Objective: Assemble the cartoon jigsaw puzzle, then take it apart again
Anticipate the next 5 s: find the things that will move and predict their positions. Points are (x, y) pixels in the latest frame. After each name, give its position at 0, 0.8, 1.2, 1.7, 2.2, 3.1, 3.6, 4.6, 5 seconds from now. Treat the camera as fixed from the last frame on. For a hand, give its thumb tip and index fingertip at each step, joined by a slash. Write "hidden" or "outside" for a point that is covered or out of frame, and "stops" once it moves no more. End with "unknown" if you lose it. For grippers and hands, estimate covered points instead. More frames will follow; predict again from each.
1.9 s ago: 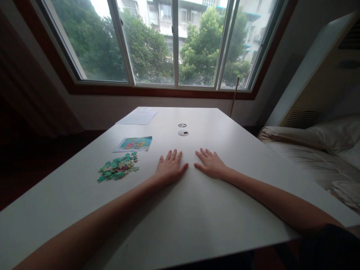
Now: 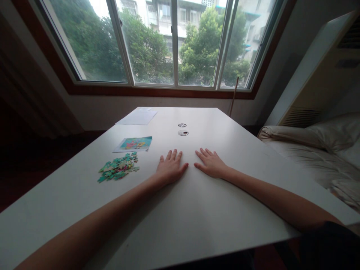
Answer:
pile of jigsaw pieces: (119, 167) (119, 167) (119, 167) (119, 167) (119, 167) (119, 167) (131, 170) (142, 171) (165, 172)

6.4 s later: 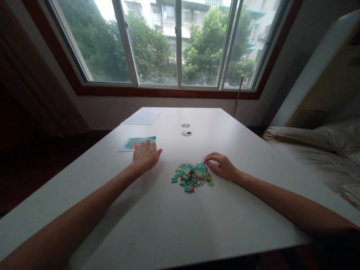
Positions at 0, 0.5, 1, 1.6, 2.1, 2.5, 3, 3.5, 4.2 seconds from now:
cartoon reference picture: (138, 144) (162, 146) (162, 146) (164, 146) (165, 142) stops
teal jigsaw piece: hidden hidden hidden hidden (202, 164) (200, 156) (193, 148) (195, 145) (195, 143)
left hand: (161, 150)/(158, 144) (175, 159)/(174, 154) (175, 159)/(173, 153) (176, 161)/(174, 154) (176, 161)/(174, 154) (180, 154)/(182, 154) (192, 150)/(191, 155) (194, 149)/(193, 152) (193, 147)/(193, 151)
right hand: (207, 163)/(204, 165) (206, 165)/(203, 167) (205, 164)/(201, 162) (204, 166)/(199, 162) (205, 166)/(202, 164) (201, 156)/(200, 155) (195, 148)/(194, 144) (196, 149)/(198, 152) (198, 147)/(196, 141)

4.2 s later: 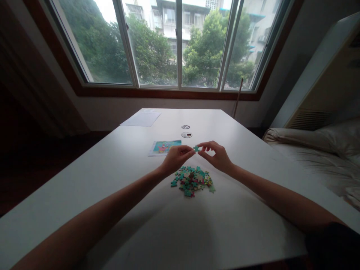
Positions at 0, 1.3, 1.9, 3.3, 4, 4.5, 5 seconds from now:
teal jigsaw piece: (196, 149) (186, 140) stops
pale green jigsaw piece: hidden (211, 190) (211, 190) (213, 187) (190, 152) (191, 152) (198, 146)
left hand: (194, 152)/(194, 155) (179, 157)/(178, 154) (179, 158)/(178, 155) (178, 156)/(179, 157) (190, 154)/(189, 159) (191, 155)/(190, 159) (185, 156)/(185, 159)
right hand: (200, 152)/(198, 146) (188, 142)/(188, 140) (187, 140)/(187, 140) (219, 191)/(212, 189) (190, 154)/(193, 154) (194, 156)/(193, 151) (199, 150)/(200, 146)

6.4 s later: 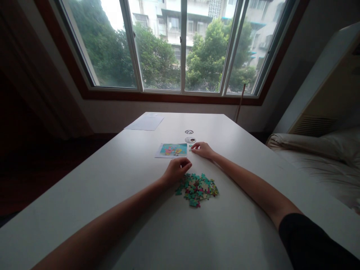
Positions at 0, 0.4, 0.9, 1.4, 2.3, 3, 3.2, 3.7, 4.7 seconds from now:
teal jigsaw piece: hidden hidden hidden (208, 179) (202, 164) (210, 152) (209, 154) (201, 146) (196, 145)
left hand: (191, 165)/(190, 168) (191, 164)/(191, 168) (194, 166)/(194, 169) (199, 172)/(199, 175) (200, 164)/(198, 167) (193, 165)/(191, 167) stops
right hand: (192, 150)/(192, 149) (194, 149)/(192, 146) (213, 186)/(207, 182) (211, 183)/(208, 179) (205, 162)/(205, 166) (213, 153)/(212, 155) (212, 154)/(211, 157) (204, 147)/(205, 150) (197, 146)/(198, 145)

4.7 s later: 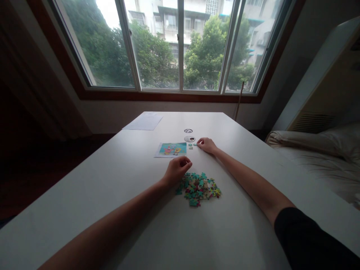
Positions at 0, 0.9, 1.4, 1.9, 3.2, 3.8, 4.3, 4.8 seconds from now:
teal jigsaw piece: hidden (203, 175) (203, 175) (199, 169) (209, 151) (205, 144) (202, 144) hidden
left hand: (192, 164)/(191, 166) (192, 164)/(190, 167) (192, 165)/(191, 167) (198, 171)/(197, 173) (197, 166)/(195, 170) stops
right hand: (197, 145)/(198, 144) (206, 177)/(203, 174) (206, 178)/(205, 174) (201, 172)/(202, 170) (213, 151)/(213, 154) (207, 144)/(207, 145) (203, 144)/(202, 144) (197, 145)/(197, 144)

